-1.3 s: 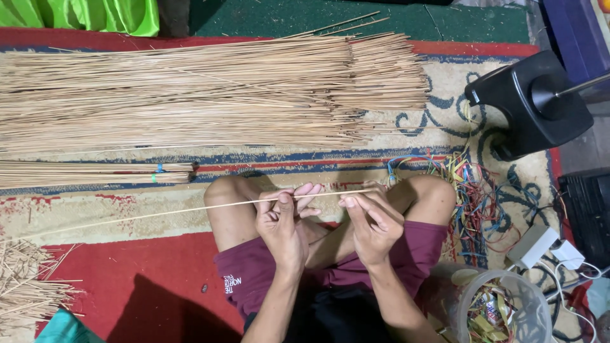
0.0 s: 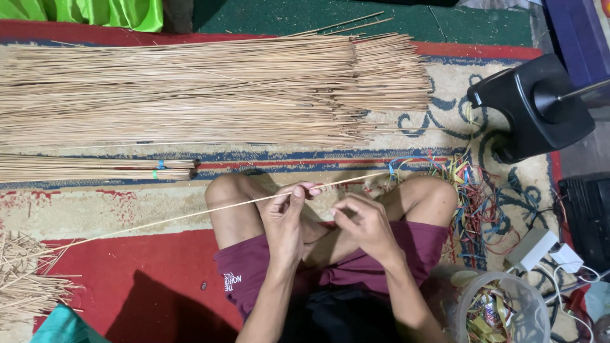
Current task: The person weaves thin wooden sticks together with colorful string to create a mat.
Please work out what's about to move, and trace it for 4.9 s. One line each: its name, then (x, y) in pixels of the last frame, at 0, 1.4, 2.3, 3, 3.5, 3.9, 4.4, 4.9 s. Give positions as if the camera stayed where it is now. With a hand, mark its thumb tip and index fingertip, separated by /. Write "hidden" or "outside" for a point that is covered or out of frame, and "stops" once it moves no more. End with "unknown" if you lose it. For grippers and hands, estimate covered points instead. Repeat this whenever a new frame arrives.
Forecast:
thin wooden stick: (191, 214) (179, 181) (291, 212) (334, 208) (323, 231) stops
thin wooden stick: hidden hidden (196, 69) (196, 69) (216, 65) (321, 108) (450, 154) (443, 191)
left hand: (302, 185)/(312, 182) (319, 187)/(320, 182) (298, 217)/(295, 214) (302, 216)/(304, 218) (316, 184)/(313, 177) (277, 138)/(280, 141) (266, 140)/(284, 148) (296, 181)/(315, 184)
right hand: (333, 212)/(332, 209) (358, 193)/(350, 187) (411, 210)/(403, 205) (318, 117)/(319, 112) (331, 105)/(329, 105) (403, 138)/(406, 135) (508, 158)/(563, 160) (397, 174)/(390, 168)

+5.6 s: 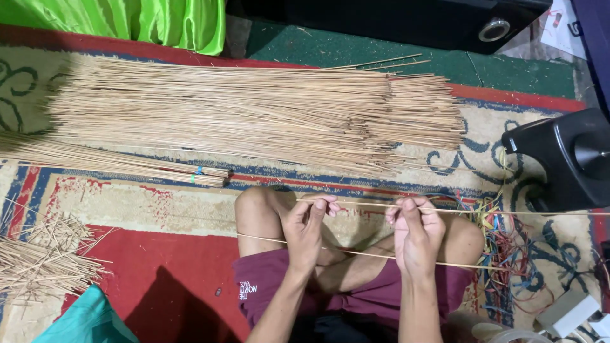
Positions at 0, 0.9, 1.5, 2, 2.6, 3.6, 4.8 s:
thin wooden stick: (467, 212) (453, 220) (439, 218) (440, 220) (402, 213) (346, 206) (324, 207)
left hand: (322, 198)/(335, 198) (334, 206)/(343, 209) (332, 204)/(337, 203) (333, 207)/(339, 208) (339, 207)/(343, 210) (328, 205)/(332, 210) (333, 205)/(336, 209)
right hand: (407, 200)/(400, 201) (388, 207)/(377, 209) (374, 209)/(375, 194) (383, 209)/(379, 204) (391, 206)/(389, 195) (385, 208)/(386, 195) (394, 206)/(392, 192)

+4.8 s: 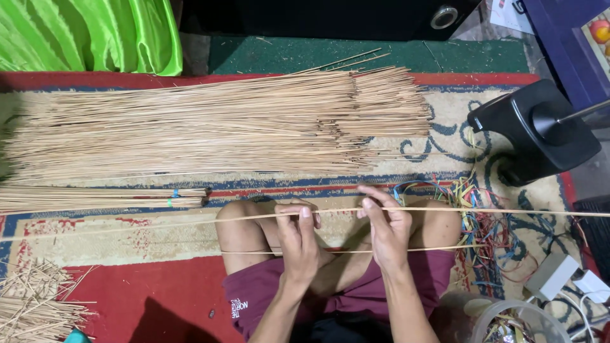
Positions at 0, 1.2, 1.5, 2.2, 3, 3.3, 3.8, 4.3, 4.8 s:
thin wooden stick: (295, 213) (272, 208) (262, 208) (251, 213) (238, 210) (233, 203) (222, 215) (207, 224) (206, 219)
left hand: (303, 210)/(307, 214) (301, 206)/(312, 212) (296, 204)/(307, 212) (303, 204)/(312, 204) (313, 202)/(320, 202) (298, 199)/(304, 200) (306, 205)/(312, 206) (291, 212)/(304, 211) (297, 210)/(308, 208)
right hand: (366, 202)/(363, 188) (370, 206)/(362, 204) (384, 211)/(367, 199) (365, 199)/(358, 198) (376, 197)/(370, 197) (378, 198)/(373, 196) (404, 195)/(391, 195) (392, 202)/(376, 204) (394, 207)/(382, 206)

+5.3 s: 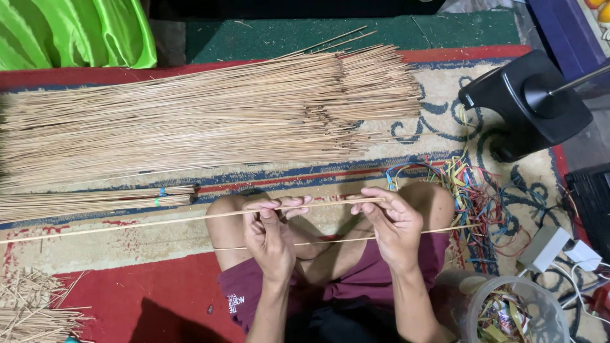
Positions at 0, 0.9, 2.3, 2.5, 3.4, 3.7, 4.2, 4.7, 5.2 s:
thin wooden stick: (186, 219) (167, 196) (263, 244) (266, 245) (313, 240) stops
thin wooden stick: hidden hidden hidden hidden hidden (211, 130) (283, 131) (340, 178) (436, 195)
left hand: (266, 210)/(276, 207) (312, 200)/(307, 191) (321, 240)/(320, 248) (320, 240)/(317, 246) (261, 140)/(257, 130) (257, 131)/(257, 130) (249, 126)/(263, 129) (236, 174)/(255, 170) (283, 191)/(307, 189)
right hand: (363, 207)/(364, 192) (358, 204)/(355, 201) (387, 236)/(387, 233) (388, 234)/(388, 231) (290, 128)/(292, 122) (298, 118)/(295, 116) (410, 116)/(450, 106) (476, 166)/(476, 162) (403, 182)/(395, 180)

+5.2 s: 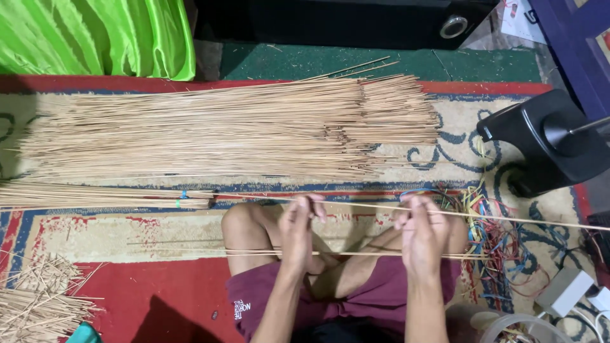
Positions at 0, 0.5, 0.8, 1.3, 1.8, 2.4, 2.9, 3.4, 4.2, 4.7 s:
thin wooden stick: (448, 213) (458, 219) (458, 221) (457, 231) (461, 225) (453, 222) (446, 228) stops
left hand: (301, 197)/(323, 198) (327, 213)/(344, 212) (308, 223)/(325, 217) (310, 225)/(321, 228) (323, 232)/(330, 231) (328, 236)/(341, 231) (334, 229)/(334, 226) (328, 226)/(330, 221) (329, 230)/(337, 221) (325, 225)/(332, 222)
right hand: (416, 199)/(409, 196) (392, 211)/(387, 213) (409, 216)/(402, 219) (410, 226)/(410, 231) (407, 224)/(401, 229) (390, 225)/(386, 230) (377, 229)/(372, 232) (375, 223)/(369, 225) (383, 217)/(378, 207) (386, 217)/(382, 209)

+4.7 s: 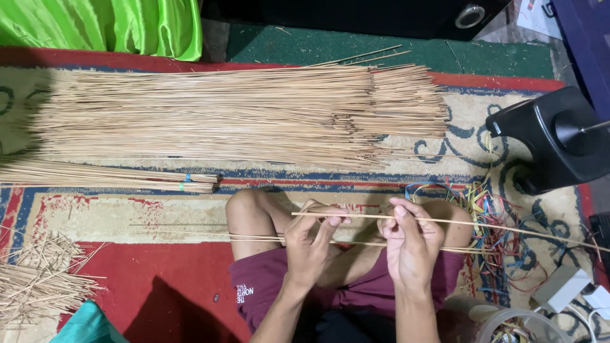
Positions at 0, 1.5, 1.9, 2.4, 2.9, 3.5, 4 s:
thin wooden stick: (462, 223) (452, 217) (451, 219) (437, 221) (429, 221) (407, 222) (382, 216)
left hand: (338, 215)/(345, 212) (326, 213)/(334, 211) (317, 211)/(334, 214) (327, 214)/(334, 211) (345, 220)/(344, 218) (330, 215)/(328, 211) (321, 211)/(319, 207)
right hand: (398, 210)/(394, 201) (389, 210)/(384, 200) (367, 217)/(369, 204) (387, 213)/(386, 194) (376, 218)/(369, 210) (372, 214)/(379, 197) (385, 214)/(387, 192)

